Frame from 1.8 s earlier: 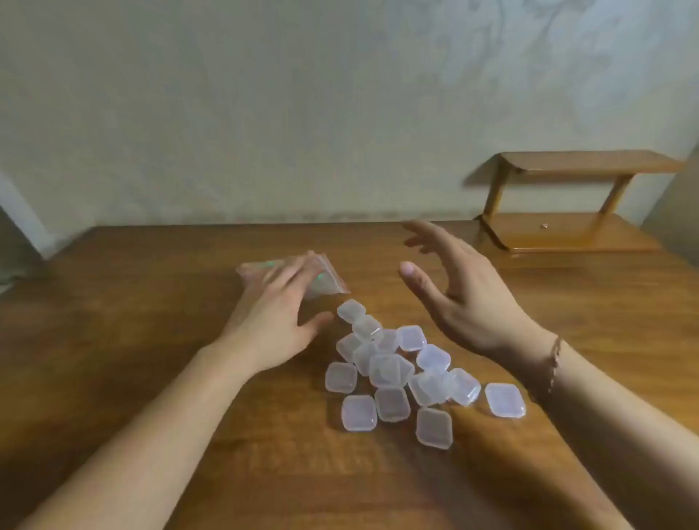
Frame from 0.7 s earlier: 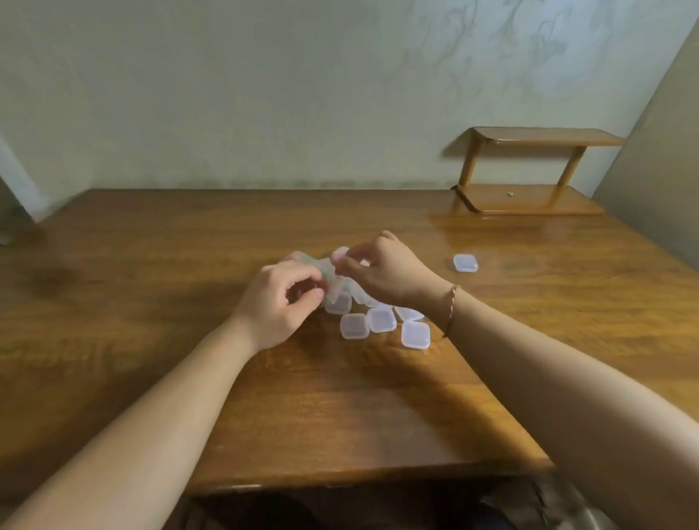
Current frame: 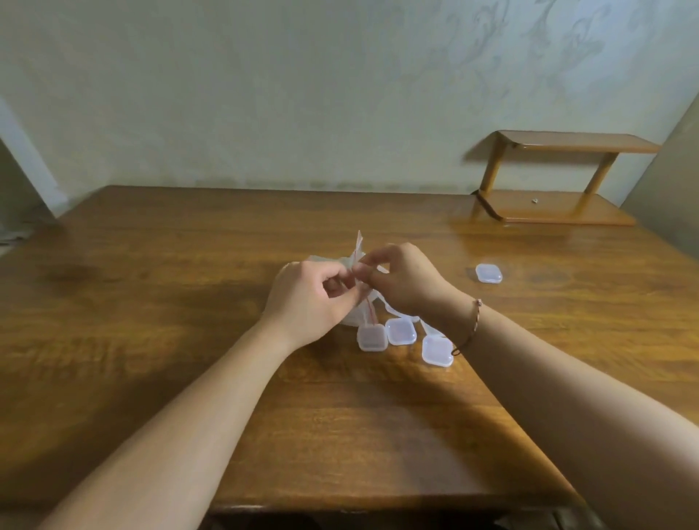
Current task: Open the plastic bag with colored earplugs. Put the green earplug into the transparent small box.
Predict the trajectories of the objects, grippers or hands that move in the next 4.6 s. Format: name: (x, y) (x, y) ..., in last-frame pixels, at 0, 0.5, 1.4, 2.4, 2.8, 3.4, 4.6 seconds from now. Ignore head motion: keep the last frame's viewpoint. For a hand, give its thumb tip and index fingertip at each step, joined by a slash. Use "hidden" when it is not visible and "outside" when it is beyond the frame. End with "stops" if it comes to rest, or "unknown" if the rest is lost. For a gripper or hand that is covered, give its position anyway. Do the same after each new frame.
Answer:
clear zip bag of colored earplugs: (347, 282) (344, 282) (327, 296) (308, 277) (298, 284) (267, 284) (250, 278)
small transparent hinged box: (357, 312) (357, 312) (357, 312) (357, 312) (357, 312) (392, 294) (348, 262)
pile of small transparent boxes: (404, 322) (404, 322) (404, 322) (404, 322) (404, 322) (438, 312) (452, 299)
left hand: (372, 281)/(357, 293) (343, 278)/(336, 300) (286, 246)/(286, 262) (262, 231)/(267, 232) (248, 227)/(259, 226) (321, 264)/(315, 239) (350, 251)/(358, 248)
right hand: (349, 263)/(352, 278) (348, 264)/(350, 275) (372, 257)/(369, 254) (373, 257)/(369, 250) (358, 285)/(353, 248) (381, 292)/(376, 276) (360, 273)/(369, 273)

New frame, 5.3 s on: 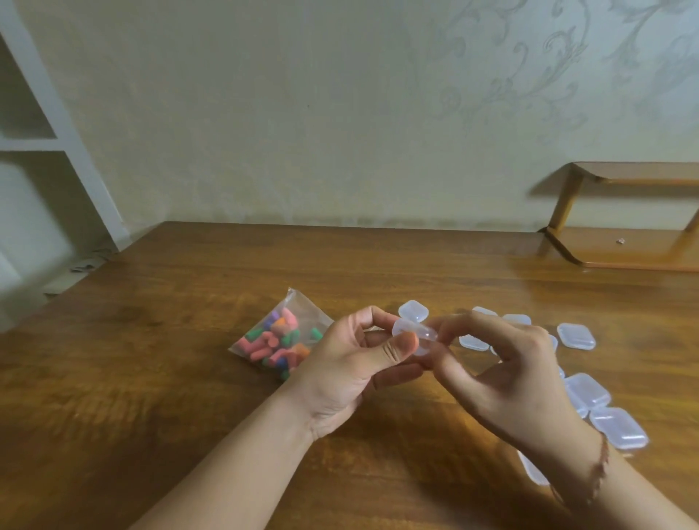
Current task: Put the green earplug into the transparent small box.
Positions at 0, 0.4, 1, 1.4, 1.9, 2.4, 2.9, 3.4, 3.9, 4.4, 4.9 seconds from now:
small transparent hinged box: (414, 334) (357, 304) (299, 296) (299, 291) (344, 310) (346, 311) (292, 296) (307, 295) (356, 321) (362, 324) (377, 337)
green foam earplug: hidden hidden (316, 392) (315, 395) (368, 327) (352, 323) (300, 304) (313, 306) (360, 334) (365, 337) (374, 344)
green foam earplug: hidden hidden (327, 373) (327, 373) (327, 373) (327, 373) (327, 373) (390, 352) (392, 319) (377, 329) (385, 341)
left hand: (420, 342)/(414, 327) (368, 301)/(382, 287) (293, 269)/(319, 278) (282, 264)/(318, 274) (318, 280)/(352, 295) (325, 283)/(364, 294) (268, 269)/(306, 282) (286, 269)/(323, 281) (336, 288)/(370, 302) (338, 284)/(382, 303) (396, 346)/(369, 249)
right hand: (430, 341)/(435, 343) (438, 319)/(433, 311) (313, 402)/(298, 377) (315, 403)/(301, 375) (367, 344)/(373, 326) (355, 332)/(356, 323) (348, 364)/(347, 356) (377, 359)/(383, 355) (385, 331)/(389, 295) (383, 317)/(375, 312) (386, 332)/(381, 311)

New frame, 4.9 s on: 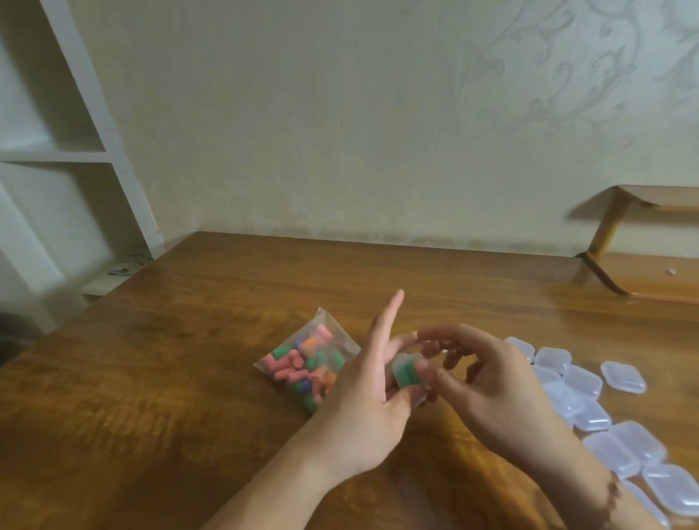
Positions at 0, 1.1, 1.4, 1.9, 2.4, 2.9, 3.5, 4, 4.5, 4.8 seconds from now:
small transparent hinged box: (408, 372) (438, 374) stops
small transparent hinged box: hidden (469, 350) (448, 328) (442, 327) (439, 327) (440, 333) (427, 340) (376, 321) (338, 305) (294, 301)
pile of small transparent boxes: (590, 417) (590, 417) (590, 417) (590, 417) (590, 417) (590, 417) (590, 417) (609, 427) (613, 430) (596, 404)
green foam earplug: (404, 376) (437, 375) hidden hidden hidden hidden hidden (433, 374) stops
green foam earplug: (413, 370) (442, 372) hidden hidden hidden hidden hidden (441, 371) stops
left hand: (427, 380)/(403, 277) (452, 377)/(445, 340) (425, 315)/(451, 339) (437, 313)/(456, 322) (444, 324)/(450, 317) (432, 335)/(457, 333) (425, 324)/(461, 332) (378, 299)/(394, 304) (327, 280)/(356, 291) (291, 276)/(313, 286)
right hand: (417, 364)/(412, 341) (469, 354)/(466, 339) (456, 343)/(456, 324) (453, 351)/(456, 325) (458, 342)/(458, 336) (459, 339)/(457, 343) (428, 360)/(439, 362) (459, 377)/(467, 344) (527, 362)/(511, 331) (418, 383)/(420, 380)

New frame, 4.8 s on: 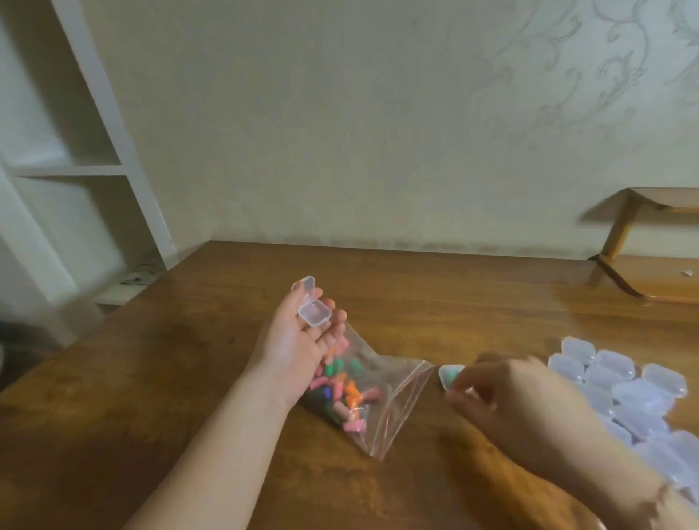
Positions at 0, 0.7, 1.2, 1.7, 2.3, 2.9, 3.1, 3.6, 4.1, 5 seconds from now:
small transparent hinged box: (312, 308) (309, 313) (327, 308) (380, 329) (321, 310) (325, 314) (326, 316) (330, 316) (328, 316) (389, 347)
green foam earplug: hidden hidden (393, 361) (372, 340) (317, 319) (323, 324) (324, 324) (326, 324) (324, 324) (386, 353)
left hand: (309, 284)/(330, 293) (296, 290)/(321, 296) (311, 283)/(342, 292) (365, 306)/(406, 323) (299, 290)/(334, 295) (305, 295)/(339, 301) (307, 295)/(340, 302) (309, 296)/(343, 303) (309, 294)/(342, 301) (370, 314)/(406, 331)
right hand: (440, 389)/(441, 386) (361, 403)/(390, 408) (399, 368)/(394, 363) (376, 359)/(375, 349) (390, 395)/(370, 388) (351, 409)/(361, 407) (352, 409)/(358, 399) (349, 408)/(351, 405) (375, 395)/(371, 389) (398, 361)/(399, 354)

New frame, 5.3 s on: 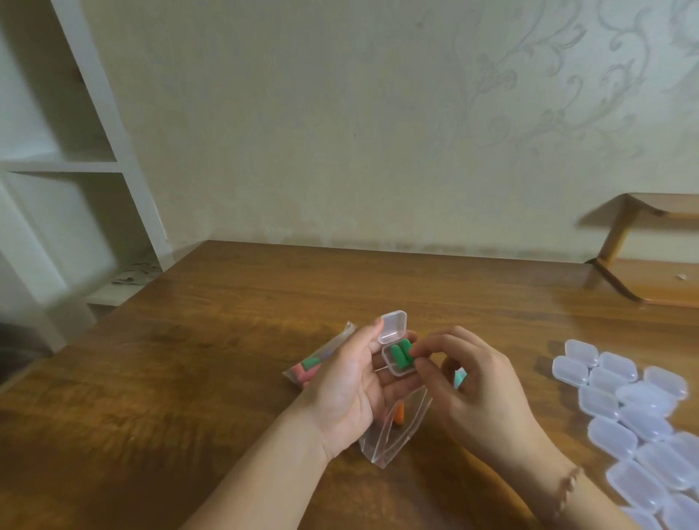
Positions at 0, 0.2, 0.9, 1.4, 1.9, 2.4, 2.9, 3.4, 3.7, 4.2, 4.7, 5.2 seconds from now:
small transparent hinged box: (399, 351) (399, 354) (398, 353) (409, 357) (471, 355) (516, 376) (510, 378) (505, 381) stops
green foam earplug: (398, 356) (399, 359) (391, 358) (405, 359) (465, 355) (478, 365) (489, 375) (499, 383) stops
green foam earplug: (406, 349) (406, 351) (402, 355) (412, 356) (473, 353) (486, 364) (499, 374) (510, 383) stops
left hand: (386, 319)/(416, 334) (383, 318)/(413, 333) (397, 339)/(418, 333) (413, 368)/(411, 307) (479, 371)/(482, 324) (518, 381)/(528, 340) (561, 429)/(560, 388) outside (427, 456)/(416, 448) (428, 437)/(402, 426) (318, 363)/(320, 344) (386, 386)/(381, 368)
right hand: (417, 361)/(411, 359) (414, 367)/(409, 364) (433, 354)/(415, 342) (421, 354)/(419, 333) (481, 338)/(476, 331) (536, 373)/(509, 345) (553, 366)/(538, 351) (545, 362)/(534, 349) (537, 368)/(528, 359) (529, 374)/(522, 366) (427, 427)/(420, 420) outside/(564, 474)

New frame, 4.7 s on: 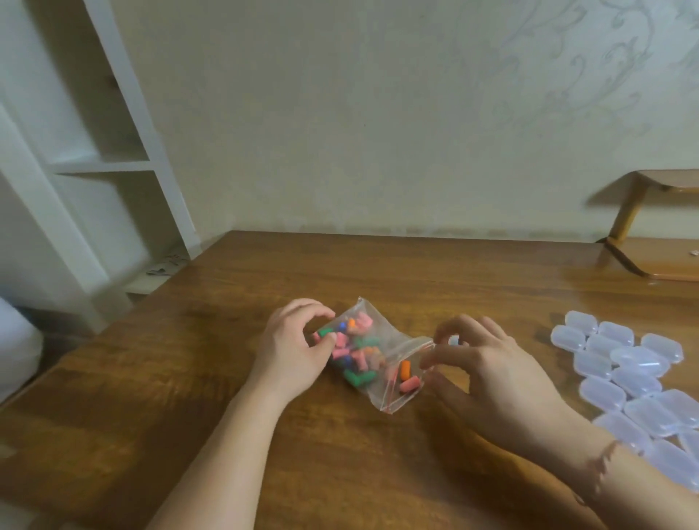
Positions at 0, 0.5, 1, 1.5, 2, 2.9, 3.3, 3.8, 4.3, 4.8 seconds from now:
small transparent hinged box: (616, 472) (616, 472) (503, 354) (474, 354) (473, 354) (468, 354) (501, 370) (331, 304) (338, 321) (335, 320)
left hand: (331, 330)/(333, 314) (389, 343)/(386, 330) (495, 332)/(541, 355) (502, 357)/(490, 335) (503, 368)/(479, 334) (488, 363)/(480, 340) (520, 406)/(516, 362) (333, 284)/(347, 284) (326, 294)/(345, 300) (324, 292)/(343, 299)
right hand: (425, 376)/(420, 373) (606, 508)/(548, 417) (531, 375)/(519, 334) (498, 366)/(501, 354) (482, 361)/(485, 343) (492, 360)/(499, 362) (503, 342)/(502, 345) (399, 393)/(390, 385) (372, 376)/(372, 373) (388, 379)/(384, 368)

